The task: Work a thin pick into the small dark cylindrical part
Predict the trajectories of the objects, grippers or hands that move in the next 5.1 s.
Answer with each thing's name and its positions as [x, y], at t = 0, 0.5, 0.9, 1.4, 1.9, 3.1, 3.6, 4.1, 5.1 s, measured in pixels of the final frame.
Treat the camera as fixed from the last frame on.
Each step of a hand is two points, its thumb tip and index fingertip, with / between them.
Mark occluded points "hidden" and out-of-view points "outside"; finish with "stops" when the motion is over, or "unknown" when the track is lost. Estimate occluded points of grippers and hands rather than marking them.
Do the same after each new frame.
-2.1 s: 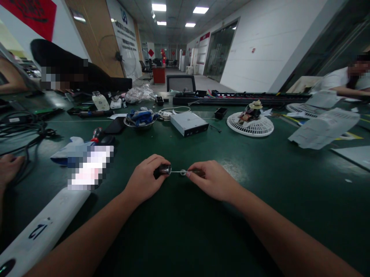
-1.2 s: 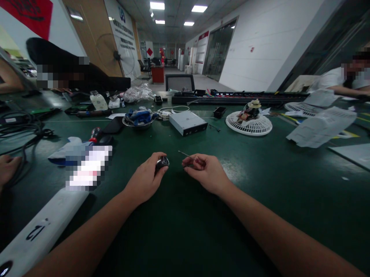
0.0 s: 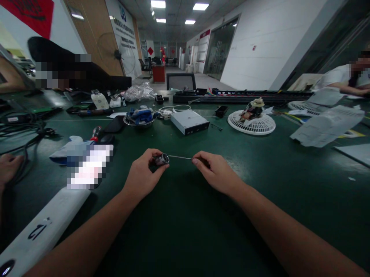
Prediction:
small dark cylindrical motor part: [162, 159] [165, 167] [164, 164] [163, 164] [172, 177] [160, 163] [167, 171] stops
thin red-handled pick: [191, 159] [190, 164] [190, 161] [186, 159] [185, 170] [191, 158] [190, 165] [193, 169] [184, 162]
small round end cap: [184, 174] [188, 170] [191, 167] [188, 167] hidden hidden hidden hidden [185, 170]
left hand: [165, 166]/[163, 156] [167, 171]/[170, 162] [167, 170]/[168, 159] [167, 170]/[166, 159] [175, 182]/[179, 174] [165, 168]/[163, 159] [169, 175]/[171, 167] stops
right hand: [193, 161]/[191, 165] [192, 164]/[184, 162] [191, 162]/[187, 164] [190, 169]/[189, 166] [182, 176]/[185, 173] [193, 162]/[187, 159] [193, 166]/[187, 167] [193, 168]/[191, 173] [185, 173]/[186, 171]

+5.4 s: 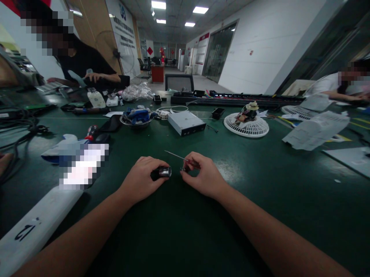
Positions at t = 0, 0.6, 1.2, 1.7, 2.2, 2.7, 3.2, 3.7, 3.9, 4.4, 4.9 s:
small dark cylindrical motor part: [164, 172] [166, 175] [168, 176] [168, 176] [160, 166] [161, 169] [162, 169] [162, 170] [162, 171] [154, 158] [155, 160]
thin red-handled pick: [184, 159] [180, 171] [182, 164] [182, 162] [184, 162] [186, 163] [186, 166] [186, 167] [185, 171] [180, 169] [175, 189]
small round end cap: [182, 170] [173, 175] hidden hidden [165, 165] [167, 168] [167, 169] [168, 170] [174, 180] [174, 180] [184, 209]
left hand: [165, 177]/[168, 169] [170, 182]/[172, 172] [171, 182]/[174, 171] [172, 182]/[175, 170] [161, 170]/[162, 162] [163, 173]/[166, 165] [163, 174]/[166, 167] [164, 174]/[167, 168] [163, 174]/[167, 168] [156, 163]/[155, 154] [158, 164]/[156, 156]
right hand: [182, 173]/[186, 170] [176, 179]/[182, 178] [176, 174]/[189, 175] [176, 173]/[186, 173] [187, 165]/[180, 159] [188, 165]/[183, 164] [187, 169]/[184, 169] [186, 169]/[184, 171] [186, 171]/[184, 173] [176, 191]/[183, 182] [182, 213]/[182, 199]

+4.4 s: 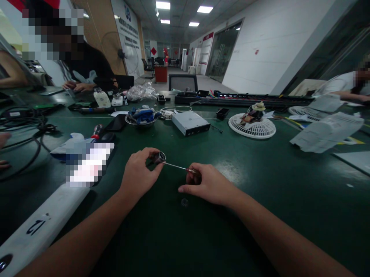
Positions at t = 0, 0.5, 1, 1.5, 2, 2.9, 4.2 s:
small dark cylindrical motor part: [158, 158] [159, 160] [171, 173] [174, 180] [174, 181] [173, 178] [176, 182]
thin red-handled pick: [185, 169] [179, 189] [190, 164] [188, 170] [189, 167] [181, 173] [188, 163]
small round end cap: [184, 202] [189, 209] [184, 181] [181, 179] [181, 182] hidden hidden
left hand: [161, 162]/[160, 154] [163, 164]/[161, 155] [172, 179]/[175, 170] [177, 186]/[181, 175] [176, 187]/[183, 176] [177, 183]/[181, 173] [178, 190]/[185, 177]
right hand: [181, 191]/[188, 182] [187, 214]/[187, 200] [184, 184]/[189, 180] [184, 178]/[191, 178] [183, 181]/[198, 178] [184, 177]/[188, 180] [181, 182]/[191, 180]

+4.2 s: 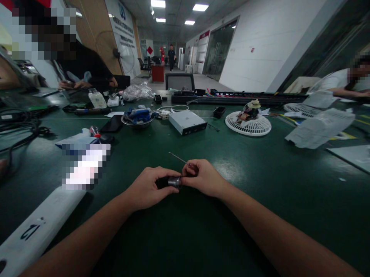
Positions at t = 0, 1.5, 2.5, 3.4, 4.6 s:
small dark cylindrical motor part: [173, 182] [166, 171] [163, 168] [170, 173] [174, 179]
thin red-handled pick: [185, 162] [189, 168] [178, 163] [191, 154] [187, 160]
left hand: [175, 190]/[182, 176] [167, 176]/[171, 166] [165, 172]/[168, 164] [173, 179]/[177, 168] [175, 185]/[185, 170]
right hand: [178, 182]/[188, 179] [192, 165]/[189, 169] [180, 174]/[182, 170] [178, 172]/[186, 167] [177, 177]/[186, 175]

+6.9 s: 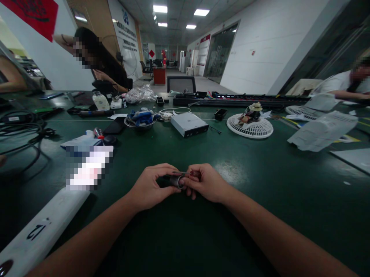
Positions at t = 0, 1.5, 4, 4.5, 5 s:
small dark cylindrical motor part: [175, 181] [163, 167] [157, 164] [162, 160] [167, 157]
thin red-handled pick: [186, 174] [189, 161] [217, 138] [202, 143] [193, 153]
small round end cap: [181, 182] [168, 166] [184, 171] [184, 171] hidden
left hand: [179, 188]/[184, 176] [166, 171]/[168, 161] unknown
right hand: [176, 182]/[186, 184] [192, 163]/[188, 162] [222, 137]/[214, 148] [191, 153]/[196, 152] [190, 169]/[193, 164]

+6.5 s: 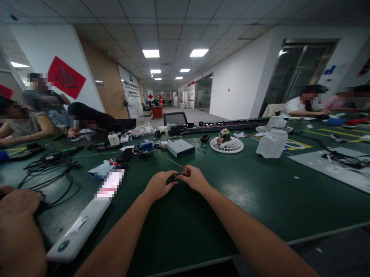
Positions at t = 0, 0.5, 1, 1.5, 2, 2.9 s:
small dark cylindrical motor part: [173, 178] [173, 177] [162, 174] stops
thin red-handled pick: [181, 166] [181, 167] [182, 171] stops
left hand: [176, 183]/[178, 175] [173, 182]/[176, 174] [164, 177]/[165, 171] [167, 179]/[169, 172] stops
right hand: [177, 178]/[184, 176] [180, 172]/[184, 176] [185, 173]/[181, 171] stops

